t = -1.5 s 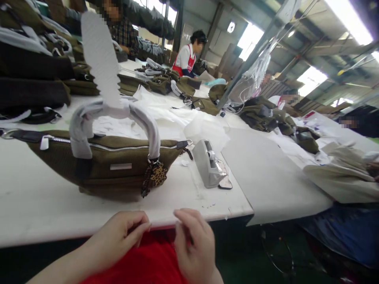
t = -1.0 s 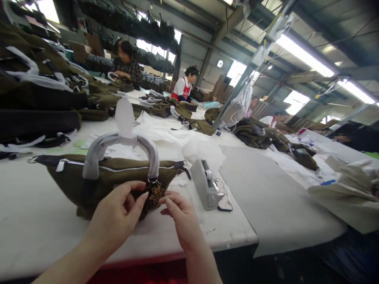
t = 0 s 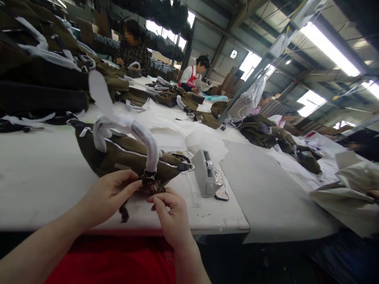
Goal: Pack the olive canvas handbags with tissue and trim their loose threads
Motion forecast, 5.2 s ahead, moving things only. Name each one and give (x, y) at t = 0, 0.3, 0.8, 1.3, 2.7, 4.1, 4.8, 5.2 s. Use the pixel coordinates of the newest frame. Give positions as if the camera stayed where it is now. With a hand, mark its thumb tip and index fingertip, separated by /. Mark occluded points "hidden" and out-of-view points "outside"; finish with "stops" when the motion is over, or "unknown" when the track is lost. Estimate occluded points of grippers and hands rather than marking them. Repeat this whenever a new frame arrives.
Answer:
leopard-print bag charm: (150, 188) (142, 198) (140, 192) (141, 192) (141, 195) (144, 192) stops
left hand: (143, 182)/(141, 186) (143, 185)/(135, 195) (138, 179)/(139, 175) (138, 180)/(139, 175) (134, 177)/(134, 182) (139, 185)/(140, 180) (135, 181)/(141, 183) (142, 181)/(142, 185)
right hand: (154, 199)/(145, 204) (143, 203)/(134, 210) (162, 190)/(154, 188) (160, 186)/(152, 187) (149, 188)/(146, 196) (154, 190)/(147, 186) (147, 190)/(141, 193) (147, 190)/(140, 192)

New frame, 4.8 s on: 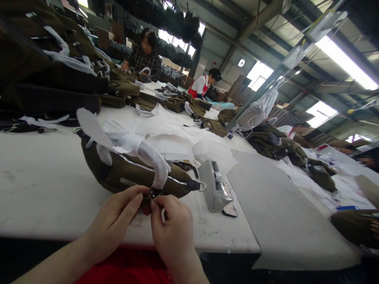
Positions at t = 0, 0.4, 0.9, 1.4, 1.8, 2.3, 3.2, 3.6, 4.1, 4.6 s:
olive canvas handbag: (135, 174) (135, 174) (137, 166) (139, 165) (141, 165) (137, 171) (141, 159) (139, 164) (136, 165) (132, 163)
leopard-print bag charm: (147, 205) (149, 204) (150, 204) (149, 199) (152, 203) (155, 206) (159, 211) (155, 220) (157, 224) (157, 217)
left hand: (144, 195)/(150, 196) (152, 195)/(150, 198) (137, 176)/(136, 180) (150, 187)/(149, 186) (155, 186)/(158, 186) (157, 195)/(158, 192) (165, 193)/(163, 191) (174, 207)/(162, 206) (175, 213)/(156, 212) (173, 195)/(161, 199)
right hand: (156, 205)/(150, 209) (156, 205)/(149, 208) (166, 205)/(167, 191) (161, 197)/(157, 191) (163, 198)/(159, 193) (168, 192)/(161, 196) (179, 196)/(170, 198) (175, 204)/(170, 201) (170, 207)/(167, 204) (176, 197)/(171, 193)

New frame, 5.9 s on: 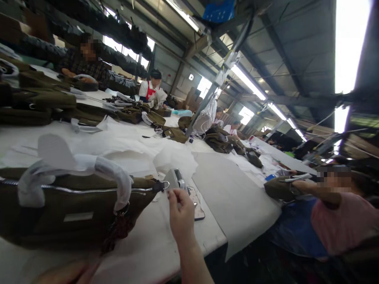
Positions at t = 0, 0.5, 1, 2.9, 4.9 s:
leopard-print bag charm: hidden hidden hidden (115, 231) (127, 232)
right hand: (170, 192)/(166, 194) (152, 154)/(152, 153) (176, 170)/(178, 165) (118, 234)/(128, 211) (129, 258)/(141, 224)

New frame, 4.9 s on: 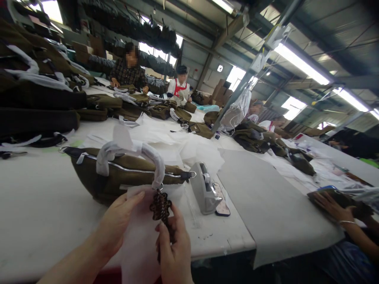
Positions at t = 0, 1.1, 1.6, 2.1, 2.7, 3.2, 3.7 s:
olive canvas handbag: (124, 177) (124, 177) (124, 177) (120, 182) (118, 185) (114, 182) (119, 182)
leopard-print bag charm: (160, 207) (146, 229) (139, 228) (114, 251) hidden hidden hidden
white tissue sheet: (140, 235) (141, 201) (140, 203) (132, 218) (142, 206) (143, 208) (127, 219)
left hand: (149, 190)/(152, 188) (157, 200)/(156, 190) (152, 200)/(152, 191) (146, 204)/(153, 197) (134, 213)/(144, 211) (132, 214)/(141, 207) (131, 211)/(139, 195)
right hand: (162, 227)/(171, 204) (154, 203)/(152, 207) (152, 216)/(148, 195) (147, 201)/(153, 213) (140, 202)/(143, 216) (144, 210)/(144, 225) (145, 202)/(142, 220)

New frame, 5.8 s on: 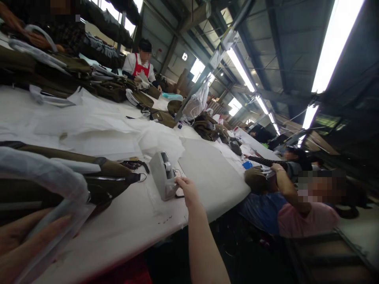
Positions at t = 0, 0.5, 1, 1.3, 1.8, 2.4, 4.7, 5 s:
olive canvas handbag: hidden hidden (30, 187) (24, 186) (23, 185) (22, 187) (32, 191) (39, 182)
white tissue sheet: hidden hidden (48, 249) (23, 274) (16, 282) (33, 268) (30, 248) outside
piece of clear tape: hidden (180, 189) (176, 197) (124, 216) (76, 217) hidden hidden hidden
right hand: (178, 178)/(174, 182) (182, 190)/(181, 193) (176, 197)/(175, 202) (124, 214)/(123, 223) (77, 218)/(85, 232) (78, 227)/(79, 235) (34, 233)/(19, 271) (51, 216)/(16, 265)

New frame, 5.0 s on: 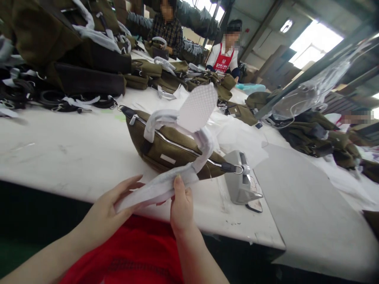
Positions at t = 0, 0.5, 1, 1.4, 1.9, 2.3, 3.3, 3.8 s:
left hand: (140, 201)/(140, 177) (129, 204)/(142, 200) (130, 208)/(151, 207) (127, 213)/(152, 208) (112, 212)/(128, 211) (142, 193)/(145, 193) unknown
right hand: (178, 175)/(163, 194) (177, 176)/(169, 178) (177, 176)/(168, 179) (163, 181)/(165, 182) (166, 183)/(169, 184) (164, 184)/(167, 181) (263, 186)/(254, 190) (266, 204)/(262, 209)

